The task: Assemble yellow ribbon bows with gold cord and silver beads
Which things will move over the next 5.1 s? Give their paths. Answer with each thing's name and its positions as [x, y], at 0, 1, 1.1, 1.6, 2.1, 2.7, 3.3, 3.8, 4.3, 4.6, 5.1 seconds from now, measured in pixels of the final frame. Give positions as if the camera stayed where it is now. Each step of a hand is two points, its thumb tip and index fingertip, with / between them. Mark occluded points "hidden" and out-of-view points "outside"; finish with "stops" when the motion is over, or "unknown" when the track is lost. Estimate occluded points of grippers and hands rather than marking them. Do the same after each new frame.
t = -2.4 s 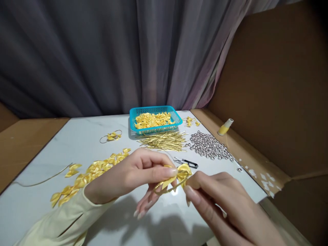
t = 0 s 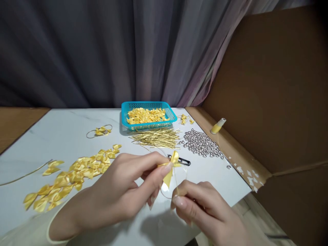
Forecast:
yellow ribbon bow with gold cord loop and silver bead: [171, 164] [159, 145] [159, 145] [162, 146] [164, 147] [174, 167] [174, 173] [174, 169] [174, 167] [176, 169] [176, 170]
sewing needle with yellow thread: [176, 186] [243, 220] [238, 217] [210, 206] [162, 186] [185, 174] [183, 176] [182, 177] [184, 175] stops
left hand: [167, 170]/[170, 182] [154, 140]/[156, 156] [154, 141]/[156, 158] [160, 143]/[157, 160] [162, 142]/[159, 160] [172, 168]/[171, 185] [172, 177]/[173, 195] [175, 165]/[167, 188] [170, 163]/[164, 186] [172, 163]/[168, 185] [175, 164]/[169, 189]
right hand: [175, 199]/[176, 218] outside unknown

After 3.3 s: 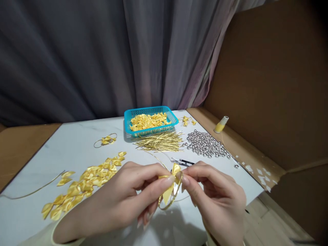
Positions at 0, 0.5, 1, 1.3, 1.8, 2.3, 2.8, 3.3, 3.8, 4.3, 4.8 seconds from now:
sewing needle with yellow thread: [181, 180] [180, 182] [182, 180] [183, 180] [183, 182] [183, 182] [183, 182] [181, 186] [179, 190] [176, 190] [178, 184]
left hand: [170, 182]/[174, 200] [172, 171]/[166, 194] [167, 169]/[162, 191] [169, 169]/[166, 191] [171, 170]/[167, 194] [174, 170]/[167, 194] [172, 169]/[167, 193] [170, 171]/[165, 195] [167, 174]/[163, 198] [171, 174]/[164, 198] [168, 172]/[165, 194]
right hand: [181, 178]/[181, 184] [185, 181]/[193, 177] [190, 184]/[187, 188] [190, 185]/[187, 189] [189, 187]/[185, 189] [189, 187]/[185, 189] [187, 186]/[183, 189] [183, 186]/[181, 189] [178, 185]/[177, 190] [176, 189]/[175, 193] [177, 185]/[179, 188]

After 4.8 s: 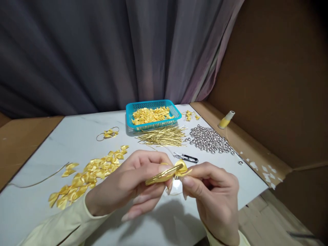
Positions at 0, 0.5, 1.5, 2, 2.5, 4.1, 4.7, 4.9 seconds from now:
yellow ribbon bow with gold cord loop and silver bead: [174, 171] [176, 177] [177, 178] [172, 175] [173, 174] [176, 171] [174, 191] [173, 192]
sewing needle with yellow thread: [181, 180] [180, 190] [181, 187] [182, 185] [181, 185] [206, 189] [178, 194] [179, 194]
left hand: [171, 167]/[168, 191] [175, 171]/[169, 196] [178, 175]/[167, 199] [172, 170]/[162, 196] [174, 168]/[165, 193] [179, 170]/[165, 192] [176, 189]/[161, 209] [172, 190]/[161, 211]
right hand: [181, 181]/[183, 184] [181, 184]/[185, 184] [180, 182]/[183, 186] [182, 195]/[185, 188] [186, 192]/[182, 189] [231, 206]/[233, 192] [177, 193]/[194, 196] [176, 188]/[194, 193]

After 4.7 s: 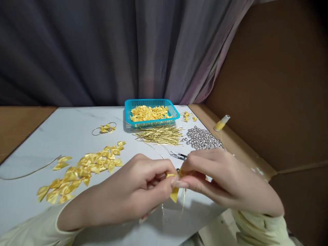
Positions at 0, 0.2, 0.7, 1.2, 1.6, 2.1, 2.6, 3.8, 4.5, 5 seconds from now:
yellow ribbon bow with gold cord loop and silver bead: [175, 183] [174, 184] [174, 182] [182, 193] [184, 189] [185, 189] [187, 187] [186, 192] [185, 181] [184, 179]
sewing needle with yellow thread: [179, 186] [179, 186] [175, 170] [182, 151] hidden [188, 111] hidden [195, 68] [246, 61] [298, 112]
left hand: [177, 181]/[162, 200] [173, 183]/[162, 202] [175, 180]/[171, 195] [173, 196]/[169, 207] [185, 189]/[170, 204] [189, 192]/[170, 202] [191, 189]/[172, 201] [190, 191]/[172, 203] [181, 184]/[174, 201] [182, 183]/[172, 199]
right hand: [179, 184]/[194, 188] [178, 180]/[194, 186] [173, 172]/[192, 183] [177, 142]/[201, 163] unknown

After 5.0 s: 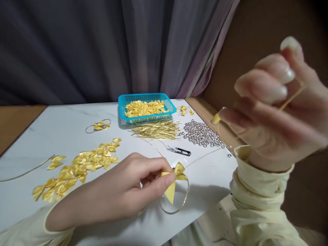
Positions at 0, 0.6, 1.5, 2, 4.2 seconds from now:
yellow ribbon bow with gold cord loop and silver bead: [175, 175] [178, 182] [176, 197] [176, 174] [164, 175]
sewing needle with yellow thread: [292, 98] [194, 184] hidden hidden hidden
left hand: [172, 179]/[163, 196] [167, 190]/[167, 204] [165, 202]/[159, 216] [172, 175]/[157, 194] [162, 170]/[146, 191]
right hand: [278, 56]/[225, 101] [190, 202]/[185, 191] [198, 195]/[185, 206] [192, 176]/[185, 185] unknown

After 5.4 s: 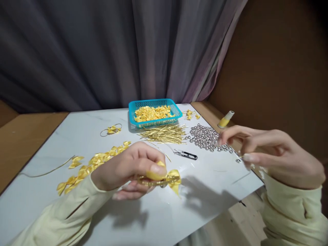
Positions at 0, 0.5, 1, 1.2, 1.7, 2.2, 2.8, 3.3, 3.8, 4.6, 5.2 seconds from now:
yellow ribbon bow with gold cord loop and silver bead: [167, 178] [170, 172] [176, 170] [176, 167] [177, 156] [167, 144] [179, 155] [182, 155] [182, 157] [184, 158] [184, 159]
sewing needle with yellow thread: [241, 178] [251, 149] [264, 113] [275, 145] hidden [207, 184] [187, 169] [187, 168] [188, 168] [190, 169] [189, 171]
left hand: [165, 173]/[151, 185] [168, 166]/[154, 179] [177, 168]/[164, 188] [174, 170]/[164, 193] [172, 164]/[169, 176] [164, 153]/[159, 164] [175, 163]/[168, 176] [176, 162]/[172, 175] [176, 162]/[169, 178] [174, 163]/[172, 180] [175, 168]/[177, 175]

